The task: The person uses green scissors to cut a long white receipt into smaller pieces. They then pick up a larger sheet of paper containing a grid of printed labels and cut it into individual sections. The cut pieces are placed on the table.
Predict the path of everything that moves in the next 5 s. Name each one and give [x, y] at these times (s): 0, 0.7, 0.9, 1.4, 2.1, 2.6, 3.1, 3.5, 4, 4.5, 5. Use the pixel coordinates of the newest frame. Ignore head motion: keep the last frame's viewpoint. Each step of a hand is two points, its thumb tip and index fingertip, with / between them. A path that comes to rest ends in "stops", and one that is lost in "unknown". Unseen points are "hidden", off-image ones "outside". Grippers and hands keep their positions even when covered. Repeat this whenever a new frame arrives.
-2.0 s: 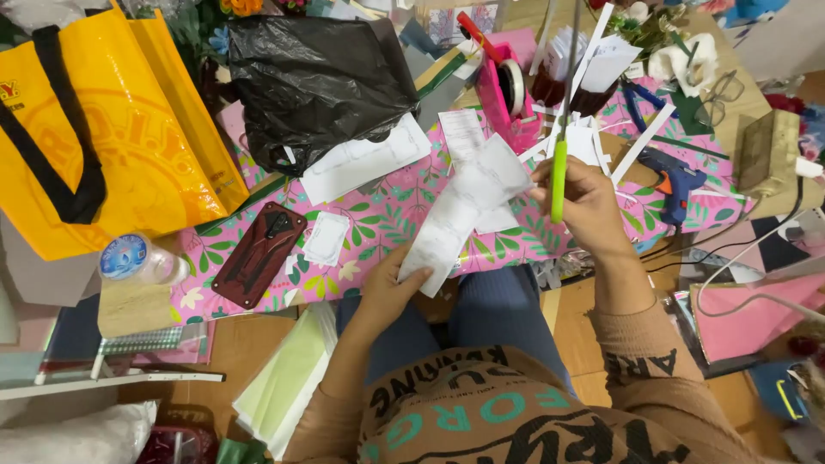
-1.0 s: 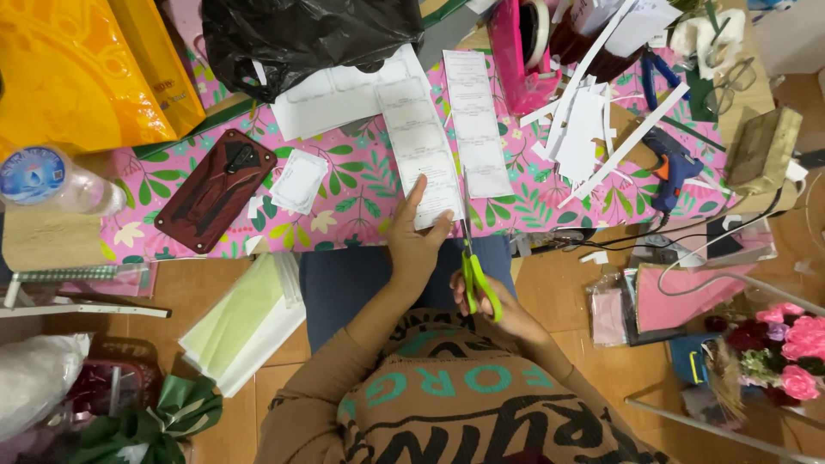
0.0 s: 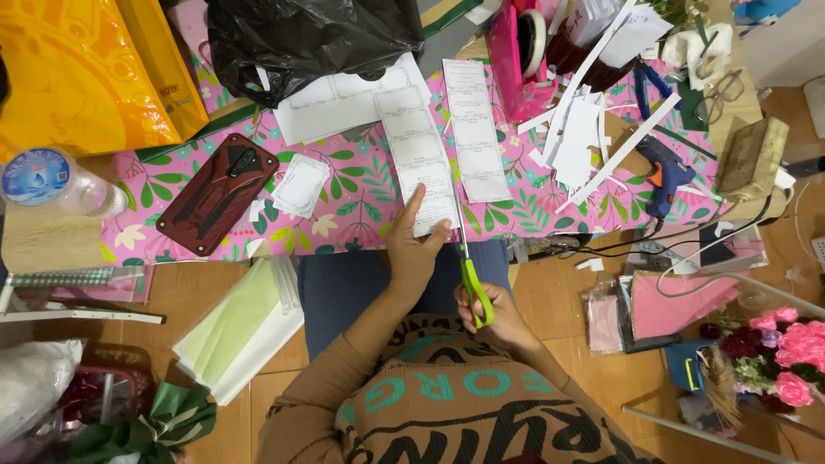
long white printed paper strip: [416, 160] [423, 175] [423, 179] [425, 189] [426, 196] [428, 197] [429, 203] [428, 209] [430, 216] [431, 223] [432, 227]
left hand: [446, 222]/[418, 183] [448, 241]/[420, 202] [447, 245]/[421, 207] [449, 257]/[421, 218] [450, 265]/[423, 226] [452, 268]/[426, 229] [450, 273]/[424, 233] [449, 279]/[423, 238] [448, 287]/[423, 246] [450, 293]/[421, 251] [449, 299]/[422, 255]
right hand: [474, 299]/[464, 305] [472, 299]/[461, 311] [473, 298]/[460, 311] [469, 296]/[459, 312] [469, 290]/[455, 307] [467, 288]/[454, 306] [467, 289]/[455, 307] [464, 284]/[455, 303] [466, 275]/[455, 298] [463, 270]/[457, 291] [462, 262]/[456, 281]

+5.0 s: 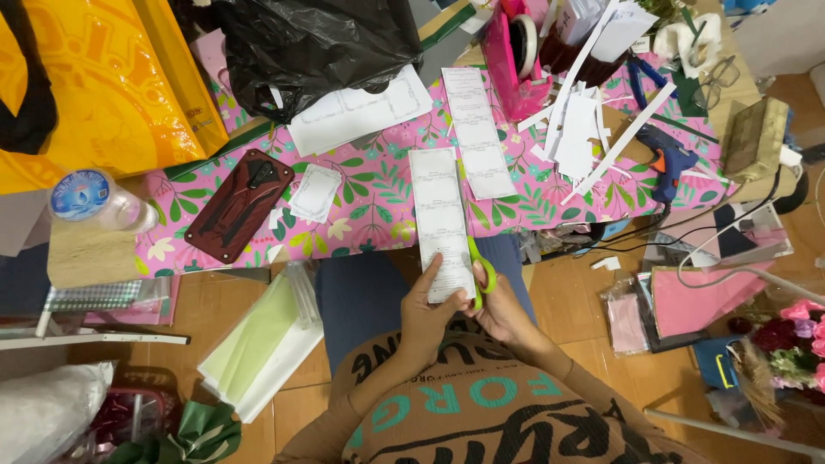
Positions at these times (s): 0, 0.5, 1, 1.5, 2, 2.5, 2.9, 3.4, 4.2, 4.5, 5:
green-handled scissors: [469, 235] [467, 227] [467, 219] [465, 215] [481, 169] [603, 123] [595, 116] [595, 137] [578, 204] [541, 213] [497, 252]
long white printed paper strip: [441, 224] [440, 227] [440, 229] [439, 232] [450, 186] [561, 131] [546, 133] [507, 180] [468, 228] [437, 236] [371, 207]
left hand: [461, 292]/[433, 252] [458, 294]/[432, 255] [461, 298]/[434, 258] [460, 302]/[434, 262] [468, 268]/[441, 224] [548, 209]/[540, 160] [536, 196]/[529, 151] [498, 211]/[500, 185] [489, 337]/[477, 239] [471, 236]/[466, 225] [414, 193]/[415, 202]
right hand: [472, 258]/[468, 277] [467, 239]/[459, 266] [466, 226]/[453, 251] [464, 226]/[452, 251] [481, 184]/[469, 208] [599, 135]/[573, 162] [628, 134]/[592, 157] [613, 183]/[549, 182] [513, 218]/[517, 217] [485, 234]/[491, 241] [498, 304]/[481, 289]

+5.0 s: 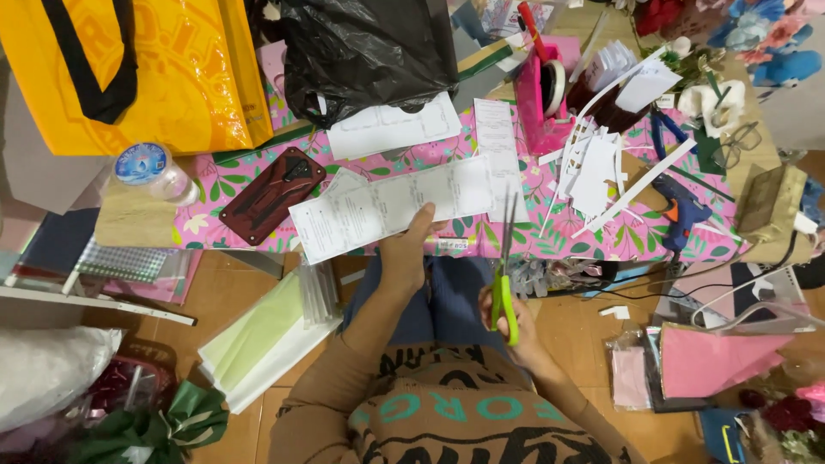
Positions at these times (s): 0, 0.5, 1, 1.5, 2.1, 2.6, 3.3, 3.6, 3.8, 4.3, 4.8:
green-handled scissors: [503, 271] [475, 273] [468, 266] [469, 266] [470, 265] [470, 264] [464, 255] [466, 244] [463, 239] [467, 234] [462, 262]
long white printed paper strip: [392, 208] [413, 224] [409, 225] [408, 225] [411, 222] [409, 222] [405, 219] [409, 203] [399, 202] [381, 200] [400, 193]
left hand: [432, 200]/[432, 209] [452, 218]/[441, 208] [446, 224]/[432, 216] [446, 220]/[426, 209] [446, 221]/[431, 213] [446, 224]/[431, 215] [440, 219]/[433, 213] [422, 215]/[421, 205] [416, 218]/[417, 209] [409, 203]/[414, 202] [427, 206]/[427, 203]
right hand: [497, 320]/[483, 304] [482, 317]/[458, 308] [475, 309]/[453, 303] [474, 305]/[459, 307] [468, 302]/[466, 311] [468, 301]/[472, 315] [460, 292]/[463, 301] [463, 276]/[463, 289] [463, 270]/[462, 286] [498, 255]/[480, 275] [476, 312]/[453, 303]

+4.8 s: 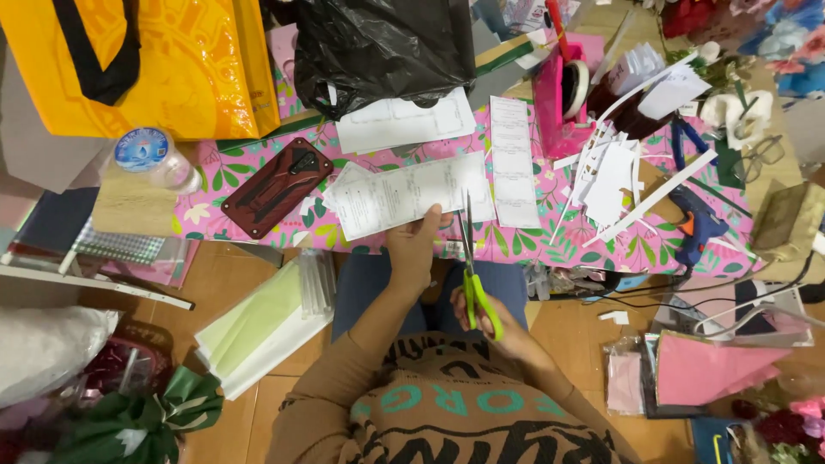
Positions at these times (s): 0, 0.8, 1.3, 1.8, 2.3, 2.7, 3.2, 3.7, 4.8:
green-handled scissors: [469, 268] [473, 258] [472, 257] [470, 256] [472, 255] [474, 249] [477, 238] [482, 255] [474, 255]
long white printed paper strip: [410, 195] [430, 208] [429, 207] [429, 207] [433, 206] [427, 209] [426, 199] [417, 183] [439, 203]
left hand: [437, 209]/[437, 206] [460, 221]/[453, 210] [458, 222]/[449, 211] [458, 222]/[451, 212] [428, 212]/[407, 200] [436, 214]/[407, 198] [434, 200]/[414, 190] [426, 195]/[429, 202] [465, 215]/[429, 197]
right hand: [482, 321]/[458, 309] [476, 297]/[461, 298] [466, 296]/[465, 303] [463, 297]/[466, 306] [466, 291]/[469, 303] [468, 286]/[472, 298] [477, 271]/[477, 286] [507, 299]/[469, 296] [480, 298]/[461, 295]

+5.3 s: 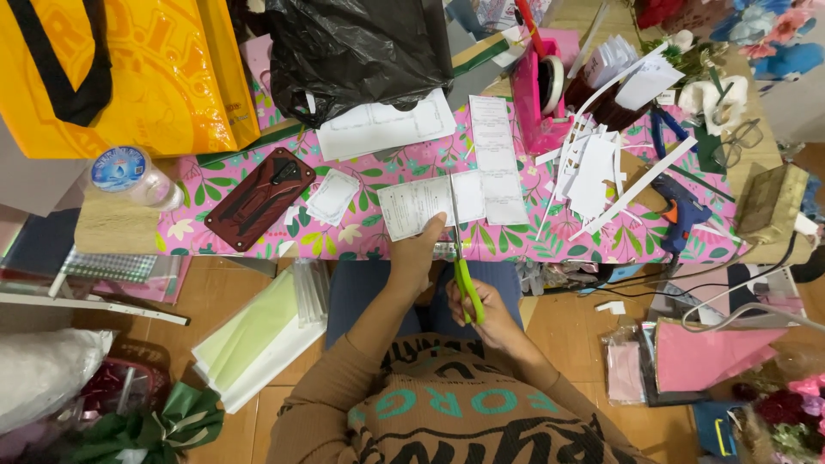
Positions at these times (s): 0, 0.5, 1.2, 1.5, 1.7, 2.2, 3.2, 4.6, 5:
green-handled scissors: [459, 255] [459, 255] [465, 246] [467, 241] [464, 240] [468, 240] [460, 256] [460, 239] [458, 231]
long white printed paper strip: [419, 206] [419, 206] [428, 207] [432, 202] [430, 201] [423, 186] [437, 201] [441, 198] [436, 194]
left hand: [448, 218]/[409, 200] [442, 215]/[416, 197] [447, 211]/[417, 208] [430, 206]/[418, 196] [424, 211]/[420, 196] [410, 199]/[407, 190] [443, 212]/[438, 207] [442, 211]/[417, 176] [437, 205]/[411, 173]
right hand: [460, 295]/[455, 300] [456, 295]/[458, 303] [463, 279]/[463, 292] [465, 274]/[464, 288] [465, 272]/[463, 287] [501, 270]/[467, 289] [467, 298]/[455, 299] [460, 274]/[456, 287] [474, 257]/[461, 273]

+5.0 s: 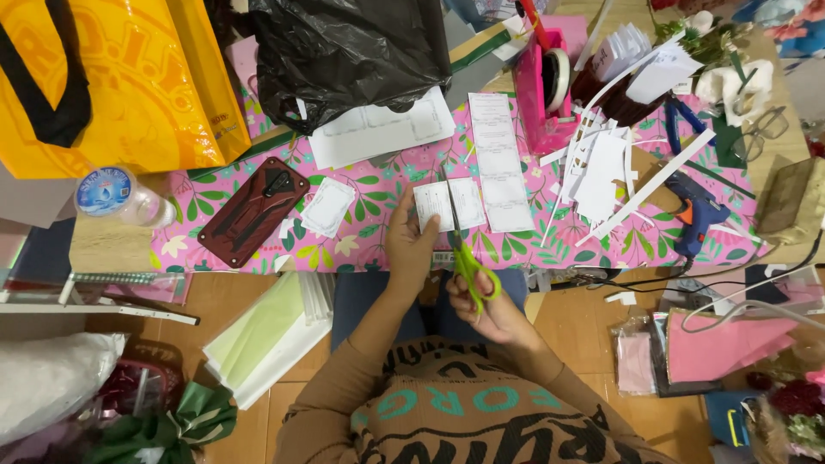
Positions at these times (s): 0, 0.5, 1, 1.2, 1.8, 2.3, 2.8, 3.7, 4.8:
green-handled scissors: [459, 242] [510, 249] [550, 257] [553, 262] [548, 265] [545, 262] [510, 251] [506, 247] [563, 245]
long white printed paper strip: [434, 206] [460, 206] [468, 216] [469, 215] [465, 208] [453, 202] [444, 206] [336, 199] [328, 207]
left hand: [435, 219]/[407, 185] [457, 221]/[431, 183] [466, 218]/[450, 186] [477, 232]/[443, 188] [470, 234]/[444, 168] [445, 215]/[434, 167] [432, 222]/[447, 198] [334, 208]/[329, 179] [475, 205]/[455, 181]
right hand: [476, 270]/[462, 286] [559, 274]/[528, 301] [599, 296]/[559, 315] [597, 298]/[558, 316] [588, 301]/[553, 319] [585, 298]/[550, 317] [527, 284]/[511, 301] [530, 285]/[510, 300] [574, 287]/[545, 296]

